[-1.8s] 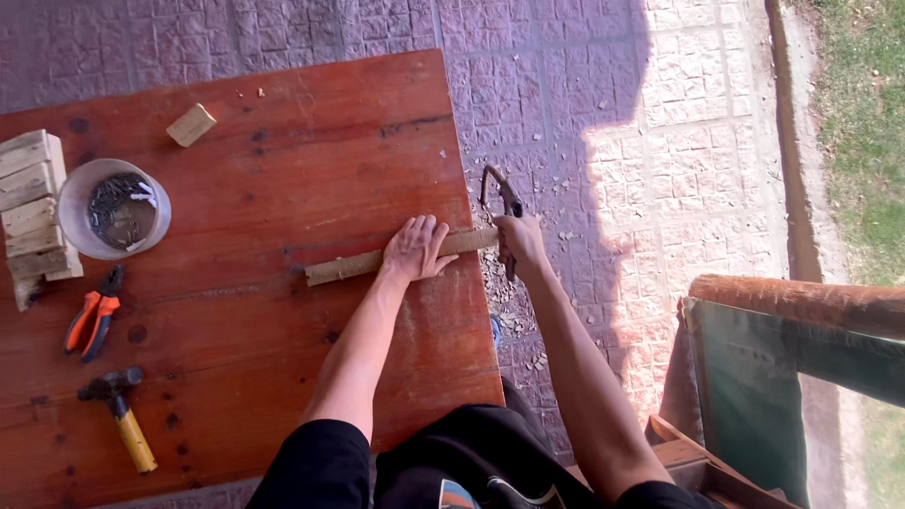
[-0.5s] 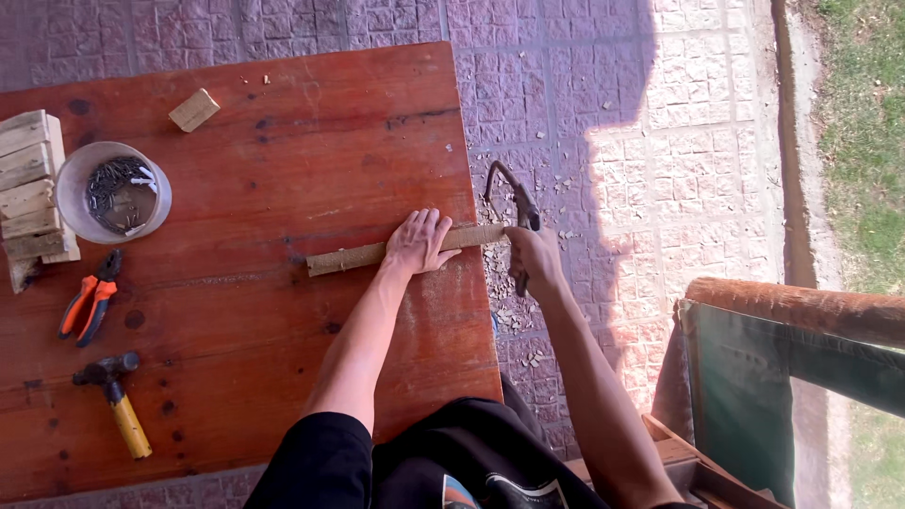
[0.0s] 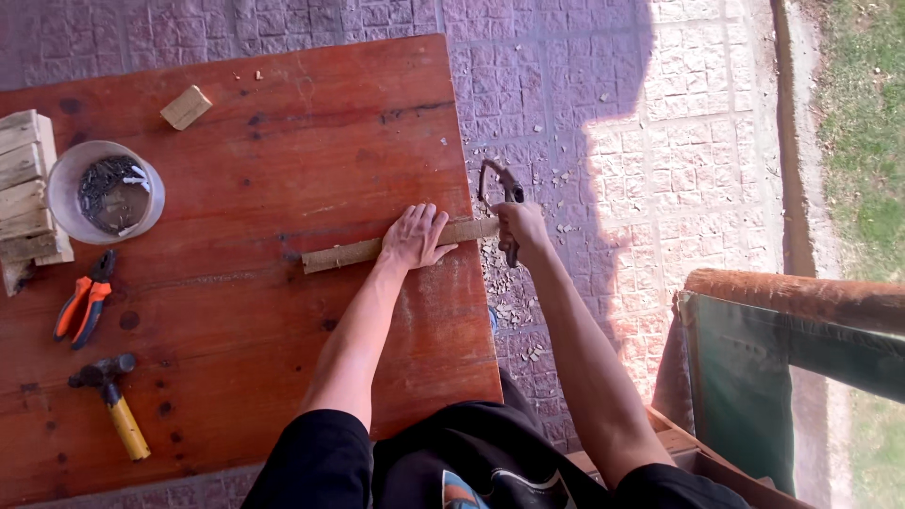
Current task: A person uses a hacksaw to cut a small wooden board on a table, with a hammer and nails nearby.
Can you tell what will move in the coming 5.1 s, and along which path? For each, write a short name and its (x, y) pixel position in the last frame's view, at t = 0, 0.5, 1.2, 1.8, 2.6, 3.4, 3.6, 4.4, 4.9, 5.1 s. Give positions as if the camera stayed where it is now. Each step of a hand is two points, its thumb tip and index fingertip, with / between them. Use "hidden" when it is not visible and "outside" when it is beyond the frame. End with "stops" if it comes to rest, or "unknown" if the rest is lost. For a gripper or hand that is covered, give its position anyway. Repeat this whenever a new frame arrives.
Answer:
metal hacksaw: (511, 191) (510, 196) (510, 192) (509, 203) (511, 198) (520, 207) (534, 220) (513, 193) (516, 207) (509, 199)
right hand: (494, 205)/(508, 217) (493, 220)/(507, 236) (493, 214)/(504, 231) (491, 234)/(504, 252) (494, 219)/(507, 234) (501, 227)/(517, 246) (512, 244)/(532, 265) (493, 202)/(509, 218) (500, 236)/(515, 254) (494, 223)/(504, 239)

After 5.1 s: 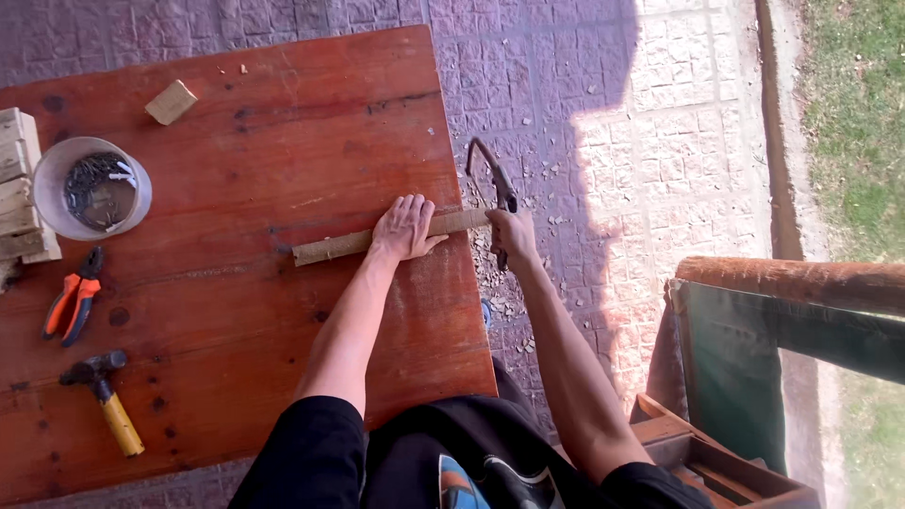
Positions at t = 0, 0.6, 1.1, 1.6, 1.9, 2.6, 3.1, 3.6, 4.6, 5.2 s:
metal hacksaw: (502, 188) (504, 189) (503, 199) (520, 222) (505, 185) (504, 187) (511, 196) (518, 231) (517, 222) (505, 175)
right hand: (488, 212)/(498, 228) (491, 222)/(503, 240) (488, 234)/(499, 253) (503, 259)/(518, 283) (491, 210)/(502, 225) (490, 214)/(502, 228) (496, 236)/(507, 254) (506, 280)/(517, 311) (534, 261)/(518, 307) (516, 194)/(507, 233)

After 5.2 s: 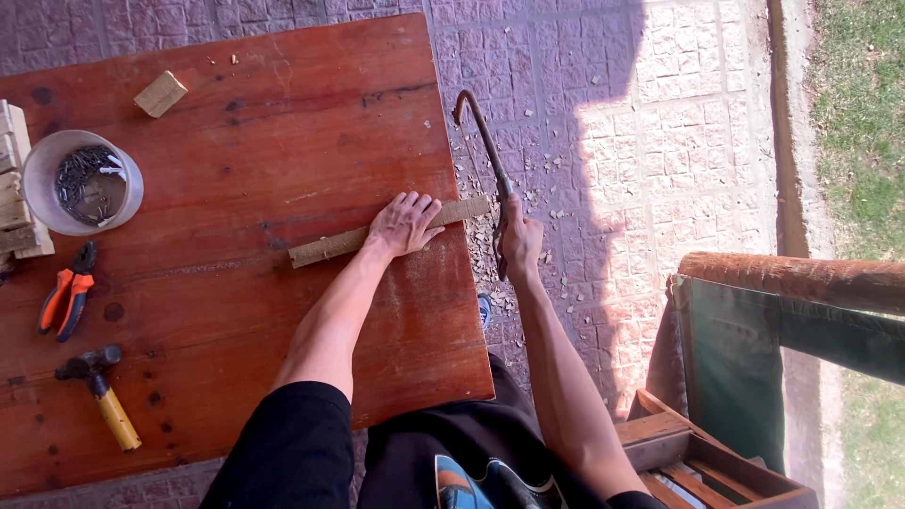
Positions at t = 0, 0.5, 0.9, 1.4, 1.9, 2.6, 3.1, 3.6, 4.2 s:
metal hacksaw: (499, 175) (520, 239) (499, 172) (515, 214) (519, 233) (519, 234) (521, 211) (520, 229) (516, 239)
left hand: (441, 231)/(436, 208) (440, 231)/(436, 208) (442, 228)/(436, 206) (442, 229)/(438, 207) (441, 230)/(437, 208) (441, 229)/(438, 208) (449, 233)/(443, 210) (434, 236)/(420, 203) (421, 235)/(414, 212)
right hand: (511, 195)/(501, 234) (538, 282)/(524, 327) (510, 193)/(498, 231) (535, 252)/(520, 293) (538, 272)/(526, 320) (540, 277)/(524, 322) (540, 245)/(524, 285) (542, 277)/(532, 324) (539, 289)/(528, 334)

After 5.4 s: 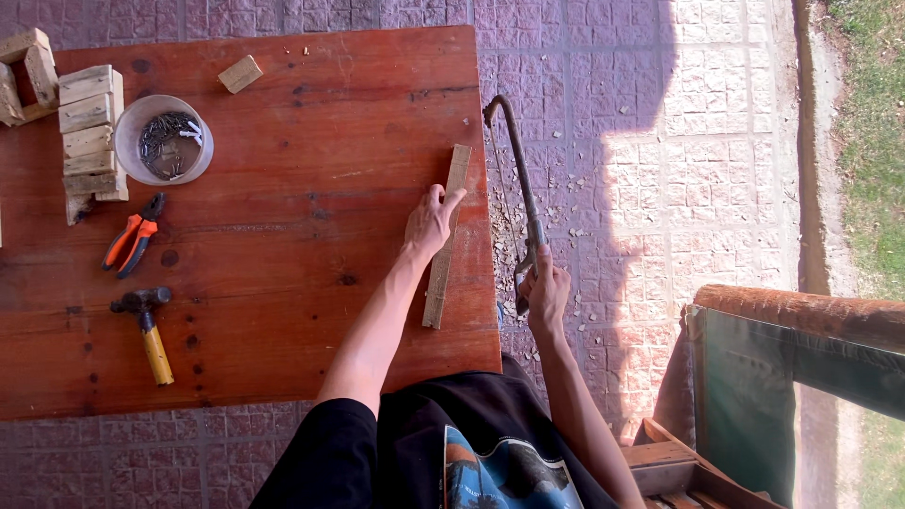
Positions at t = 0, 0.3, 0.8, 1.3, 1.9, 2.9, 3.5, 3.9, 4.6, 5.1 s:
metal hacksaw: (527, 198) (520, 198) (519, 198) (531, 200) (535, 196) (521, 160) (523, 178) (528, 197) (524, 176) (517, 139)
long narrow wooden board: (447, 236) (453, 232) (443, 209) (424, 204) (417, 211) stops
left hand: (445, 214)/(460, 195) (432, 222)/(452, 205) (469, 227)/(467, 200) (448, 212)/(450, 195) (448, 192)/(439, 199) (482, 196)/(459, 191) (482, 219)/(466, 192) (481, 218)/(465, 187) (481, 218)/(470, 184) (477, 216)/(467, 194)
right hand: (548, 246)/(533, 288) (541, 244)/(527, 287) (540, 243)/(524, 285) (552, 245)/(535, 287) (553, 237)/(536, 278) (529, 196)/(514, 235) (533, 220)/(512, 261) (545, 244)/(526, 287) (535, 215)/(511, 251) (531, 179)/(513, 213)

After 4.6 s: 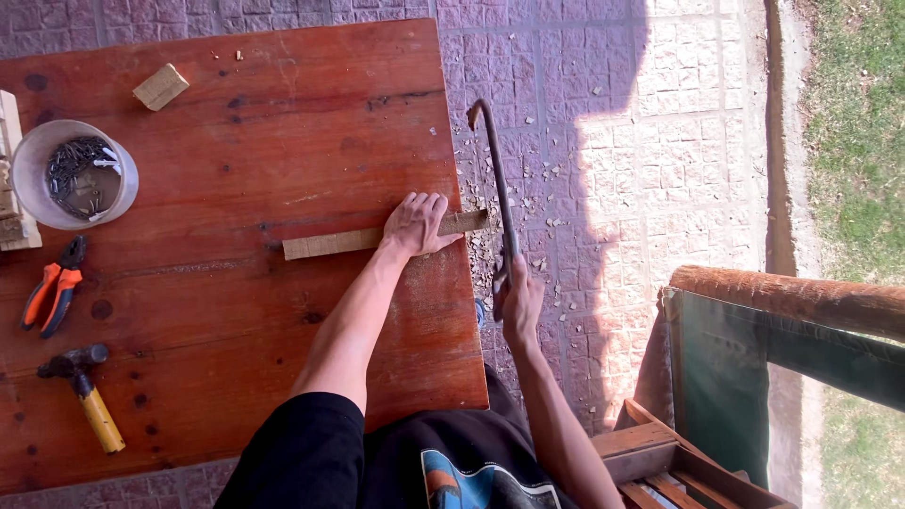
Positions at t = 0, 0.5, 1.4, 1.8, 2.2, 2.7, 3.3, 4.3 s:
metal hacksaw: (503, 205) (493, 160) (497, 178) (501, 199) (505, 198) (519, 223) (505, 188) (528, 236)
right hand: (519, 251)/(494, 289) (511, 206)/(492, 242) (500, 184)/(493, 223) (492, 229)/(498, 255) (497, 226)/(495, 252) (504, 264)/(503, 298) (496, 219)/(498, 236) (517, 283)/(518, 310)

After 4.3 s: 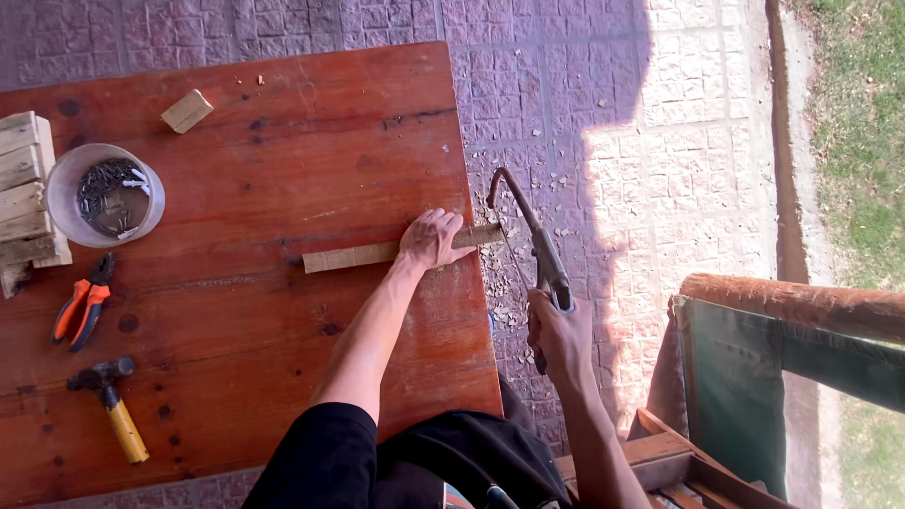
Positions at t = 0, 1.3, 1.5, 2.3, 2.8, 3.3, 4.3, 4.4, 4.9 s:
metal hacksaw: (543, 250) (537, 247) (527, 226) (519, 197) (546, 242) (534, 242) (517, 221) (520, 205) (542, 250)
right hand: (532, 296)/(534, 323) (521, 281)/(526, 305) (514, 270)/(515, 288) (508, 220)/(512, 237) (527, 275)/(539, 306) (518, 273)/(525, 294) (504, 258)/(511, 277) (506, 225)/(512, 242) (526, 289)/(535, 314)

